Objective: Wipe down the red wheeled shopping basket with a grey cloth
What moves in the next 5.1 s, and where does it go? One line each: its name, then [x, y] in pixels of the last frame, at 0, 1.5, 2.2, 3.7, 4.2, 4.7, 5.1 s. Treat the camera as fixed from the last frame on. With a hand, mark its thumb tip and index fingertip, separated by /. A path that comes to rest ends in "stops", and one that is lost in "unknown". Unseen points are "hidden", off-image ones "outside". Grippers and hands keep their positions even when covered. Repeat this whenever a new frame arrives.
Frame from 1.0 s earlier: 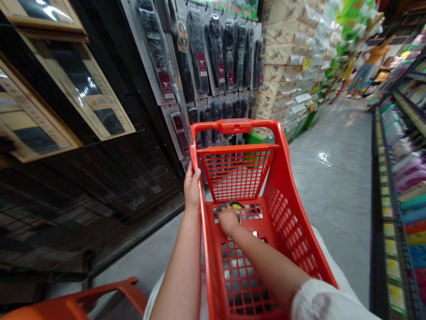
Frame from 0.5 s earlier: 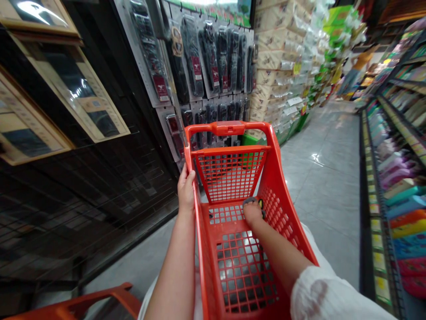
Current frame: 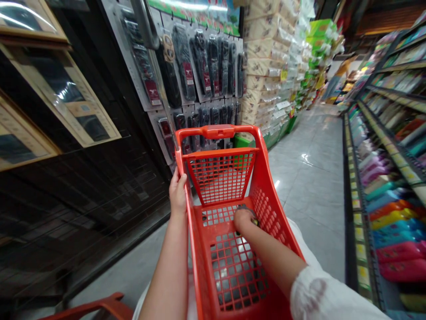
grey and yellow cloth: [248, 214] [202, 223] [208, 244] [200, 218] [197, 207] [195, 212] [185, 183]
right hand: [231, 220]/[236, 216] [201, 224]/[198, 218] [208, 245]/[197, 228] [197, 223]/[195, 208] [195, 216]/[190, 197] [192, 217]/[188, 200] [187, 189]/[175, 175]

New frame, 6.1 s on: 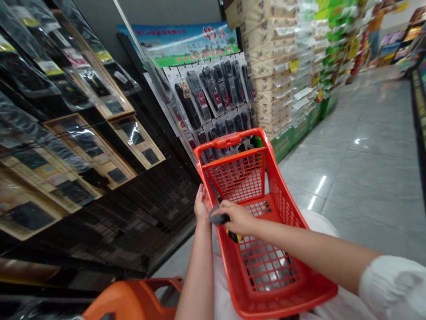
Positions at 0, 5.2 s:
grey and yellow cloth: [223, 222] [259, 297]
left hand: [202, 192]/[201, 185] [219, 201]/[212, 191]
right hand: [227, 226]/[210, 221] [271, 297]/[262, 313]

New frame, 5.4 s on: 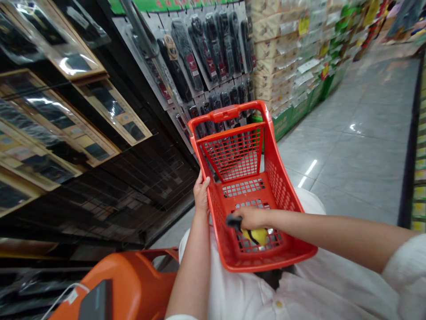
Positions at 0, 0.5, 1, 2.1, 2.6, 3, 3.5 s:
grey and yellow cloth: [246, 229] [231, 235] [232, 230] [236, 236] [231, 215] [256, 198] hidden
right hand: [241, 230]/[233, 230] [227, 230]/[221, 225] [226, 211]/[225, 206] [246, 250]/[240, 245] [241, 231]/[233, 222] [254, 216]/[247, 207] unknown

